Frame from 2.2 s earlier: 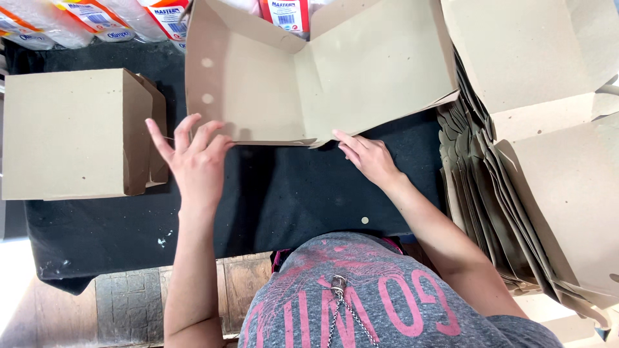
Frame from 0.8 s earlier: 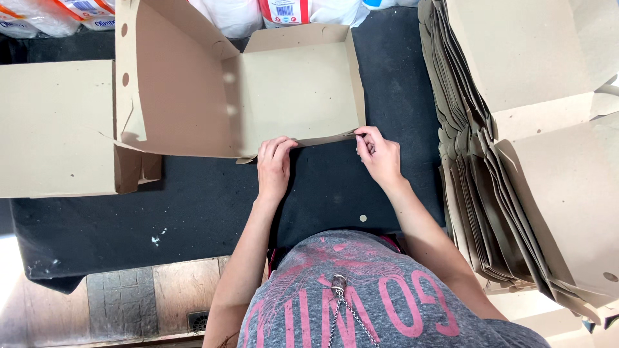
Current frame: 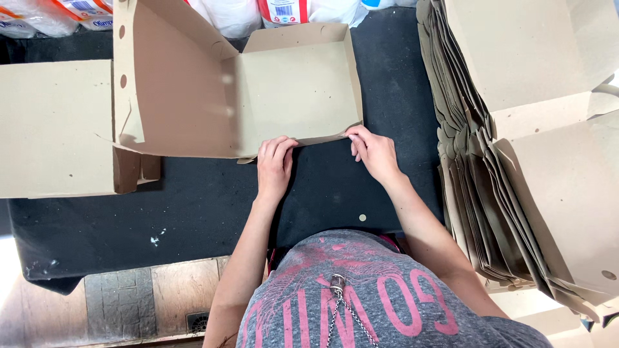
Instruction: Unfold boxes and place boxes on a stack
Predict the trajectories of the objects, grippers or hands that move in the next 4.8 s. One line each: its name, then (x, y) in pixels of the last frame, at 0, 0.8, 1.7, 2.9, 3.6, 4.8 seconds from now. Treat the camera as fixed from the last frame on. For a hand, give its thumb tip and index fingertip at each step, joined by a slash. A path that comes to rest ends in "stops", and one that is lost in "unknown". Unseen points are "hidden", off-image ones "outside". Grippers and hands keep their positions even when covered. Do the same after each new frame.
brown cardboard clamshell box: (235, 97) (231, 97) (234, 101) (230, 61) (240, 81) (258, 86)
left hand: (290, 149)/(297, 143) (316, 155)/(333, 135) (334, 162)/(331, 155) outside (139, 151)/(149, 133) (269, 143)/(271, 141)
right hand: (353, 136)/(346, 137) (343, 139)/(338, 138) (364, 122)/(368, 105) (436, 115)/(429, 105) (322, 182)/(325, 172) (351, 144)/(352, 148)

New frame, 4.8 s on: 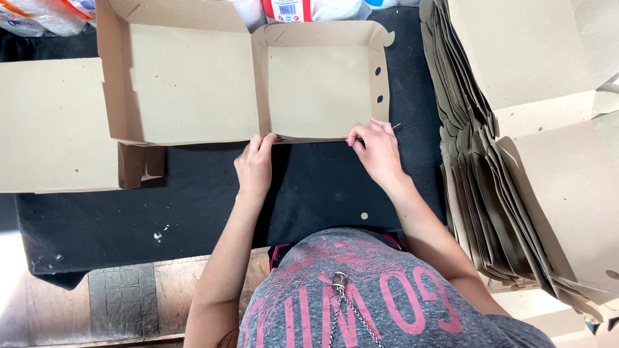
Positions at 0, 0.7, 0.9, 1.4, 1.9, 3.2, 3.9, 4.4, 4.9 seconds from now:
brown cardboard clamshell box: (259, 85) (277, 90) (287, 95) (284, 96) (289, 94) (297, 100) (297, 101) (293, 99) (300, 93)
left hand: (270, 141)/(272, 139) (275, 151)/(278, 151) (265, 161)/(267, 162) (176, 180)/(180, 171) (186, 166)/(191, 167) (231, 104)/(213, 80) (233, 97)/(208, 75) (285, 155)/(278, 121) (243, 157)/(240, 158)
right hand: (352, 142)/(353, 146) (383, 133)/(390, 141) (382, 146)/(384, 145) (266, 166)/(256, 167) (268, 150)/(256, 158) (349, 85)/(362, 58) (338, 77)/(358, 33) (346, 86)/(352, 63) (396, 143)/(398, 141)

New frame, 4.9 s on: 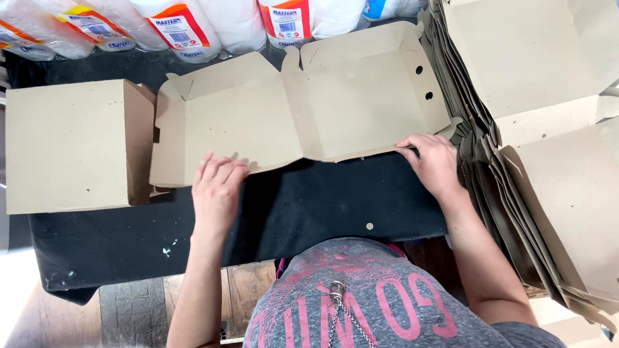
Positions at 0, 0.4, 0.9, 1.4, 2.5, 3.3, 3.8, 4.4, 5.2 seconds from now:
brown cardboard clamshell box: (302, 108) (318, 74) (528, 74) (612, 146) (558, 132) stops
brown cardboard clamshell box: (77, 145) (77, 145) (77, 145) (77, 145) (77, 145) (73, 157) (271, 110) (294, 116) (317, 98)
left hand: (248, 172)/(245, 173) (152, 110)/(172, 124) (280, 103)/(293, 110) (547, 133)/(567, 137) (137, 197)/(104, 235) (135, 216)/(89, 229) (270, 181)/(224, 174) (309, 159)/(287, 134) (317, 130)/(315, 97)
right hand: (399, 153)/(400, 151) (458, 145)/(465, 141) unknown

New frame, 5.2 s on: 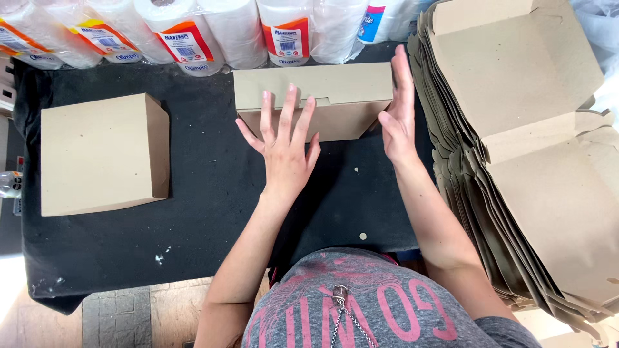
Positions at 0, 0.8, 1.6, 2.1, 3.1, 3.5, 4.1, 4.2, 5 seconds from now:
brown cardboard clamshell box: (314, 100) (312, 91) (310, 105) (311, 107) (309, 117) (309, 118) (312, 126) (323, 114) (360, 94)
left hand: (313, 131)/(313, 98) (318, 144)/(318, 147) (293, 168)/(286, 130) (289, 170)/(280, 135) (269, 155)/(273, 157) (272, 170)/(275, 137) (288, 219)/(286, 216) (282, 212)/(276, 208) (304, 173)/(300, 157)
right hand: (383, 113)/(399, 56) (367, 93)/(377, 41) (374, 128)/(378, 136) (414, 115)/(407, 127) (379, 169)/(402, 140) (382, 167)/(401, 132) (363, 79)/(366, 65) (387, 67)/(395, 62) (432, 121)/(440, 111)

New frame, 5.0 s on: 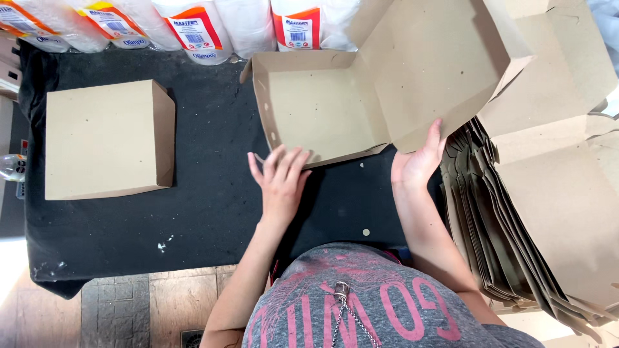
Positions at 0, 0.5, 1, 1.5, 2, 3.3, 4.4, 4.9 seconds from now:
brown cardboard clamshell box: (369, 92) (336, 105) (335, 103) (335, 103) (332, 106) (266, 117) (256, 114) (254, 114)
left hand: (309, 169)/(306, 153) (271, 159)/(266, 160) (278, 156)/(272, 156) (278, 152)/(275, 154) (256, 153)/(253, 155) (333, 189)/(336, 164) (336, 187)/(341, 162) (335, 183)/(342, 158)
right hand: (441, 121)/(449, 112) (356, 181)/(353, 163) (340, 168)/(335, 158) (340, 157)/(337, 158) (353, 163)/(347, 158) (383, 157)/(382, 152) (358, 163)/(352, 164) (357, 161)/(352, 162)

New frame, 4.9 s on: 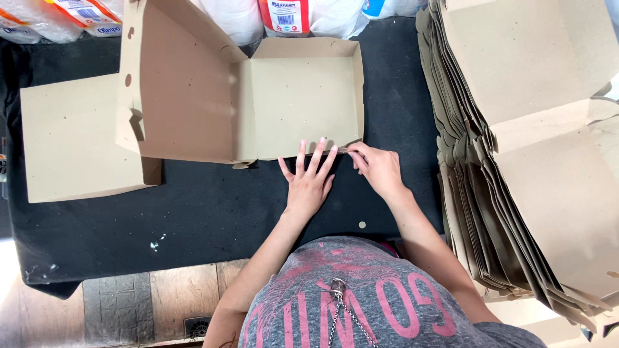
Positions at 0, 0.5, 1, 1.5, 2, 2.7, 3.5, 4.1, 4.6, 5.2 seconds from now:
brown cardboard clamshell box: (244, 104) (244, 104) (243, 106) (265, 121) (282, 65) (264, 97) (265, 99) (287, 109) (284, 106) (291, 109)
left hand: (331, 175)/(337, 149) (330, 175)/(337, 150) (307, 136)/(300, 108) (294, 40)/(296, 26) outside (254, 175)/(226, 153) (284, 151)/(277, 153) (252, 172)/(245, 172) (185, 178)/(182, 179) (187, 189)/(193, 189)
right hand: (353, 152)/(348, 153) (377, 146)/(371, 143) (389, 124)/(386, 109) (407, 118)/(403, 102) (454, 120)/(452, 89) (349, 163)/(348, 143) (353, 155)/(351, 154) (392, 149)/(388, 150) (281, 180)/(273, 178) (278, 166)/(263, 174)

